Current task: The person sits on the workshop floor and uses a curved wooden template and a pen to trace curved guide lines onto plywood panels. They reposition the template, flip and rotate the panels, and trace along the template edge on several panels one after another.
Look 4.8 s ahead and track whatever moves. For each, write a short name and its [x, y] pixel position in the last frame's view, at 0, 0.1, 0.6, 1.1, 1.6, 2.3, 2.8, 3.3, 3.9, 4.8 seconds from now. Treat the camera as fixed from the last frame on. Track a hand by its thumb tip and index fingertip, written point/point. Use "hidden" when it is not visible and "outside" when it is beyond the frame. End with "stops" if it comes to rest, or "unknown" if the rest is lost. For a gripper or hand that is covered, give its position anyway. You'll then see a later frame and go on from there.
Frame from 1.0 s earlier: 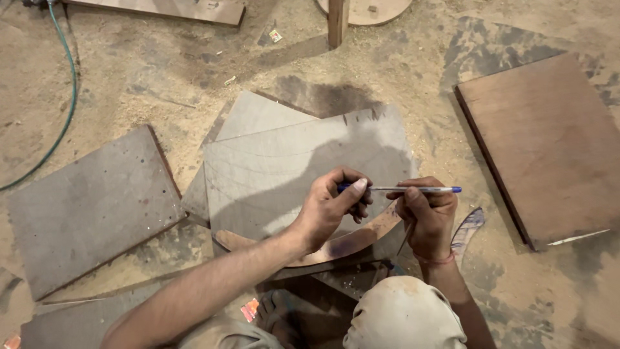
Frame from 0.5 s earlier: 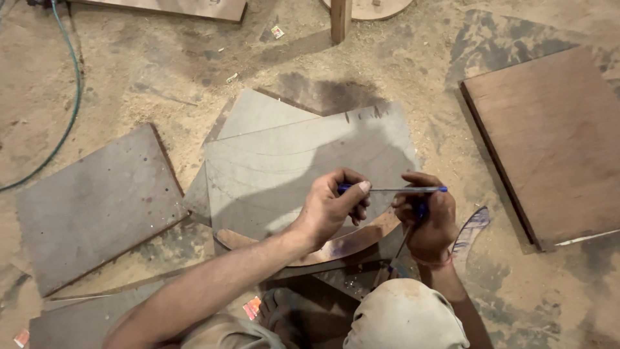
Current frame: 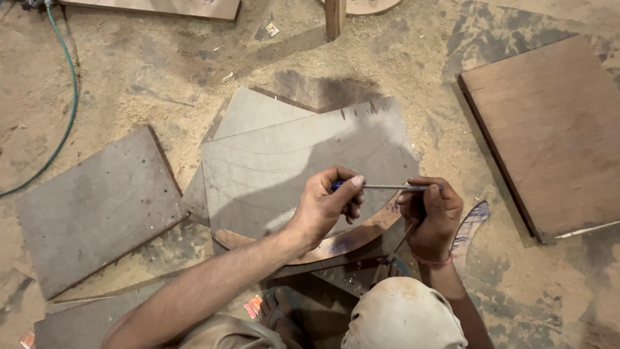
clear ballpoint pen with blue cap: [407, 233] [407, 233] [407, 233] [400, 237] outside outside [345, 191] [329, 224] [348, 202] [317, 226]
left hand: [358, 180]/[360, 186] [357, 180]/[360, 186] [353, 181]/[362, 186] [357, 185]/[366, 191] [323, 210]/[322, 192] [342, 232]/[347, 227] [355, 217]/[352, 217] [317, 223]/[316, 212] [280, 228]/[285, 221] [294, 229]/[294, 227]
right hand: [437, 186]/[415, 182] [438, 185]/[414, 185] [437, 187]/[419, 201] [418, 190]/[408, 199] outside outside [371, 163]/[344, 150] [332, 229]/[326, 222] [349, 198]/[345, 199] [339, 224]/[334, 222]

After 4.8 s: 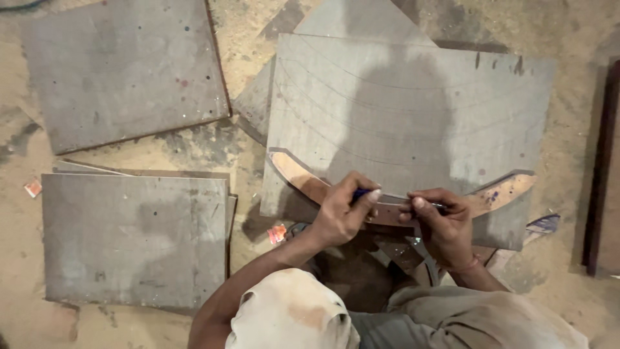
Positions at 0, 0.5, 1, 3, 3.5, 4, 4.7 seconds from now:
curved wooden template: [392, 214] [392, 214] [396, 219] [396, 184] [397, 182] [409, 196] [381, 194]
clear ballpoint pen with blue cap: [399, 198] [407, 193] [554, 215] hidden hidden [538, 202] [543, 188]
left hand: [377, 195]/[375, 191] [387, 202]/[386, 190] [305, 191]/[294, 153] [310, 168]/[270, 118] [309, 168]/[273, 116] [304, 179]/[269, 134] [299, 186]/[265, 124]
right hand: [422, 203]/[415, 197] [435, 206]/[449, 181] [529, 193]/[559, 180] unknown

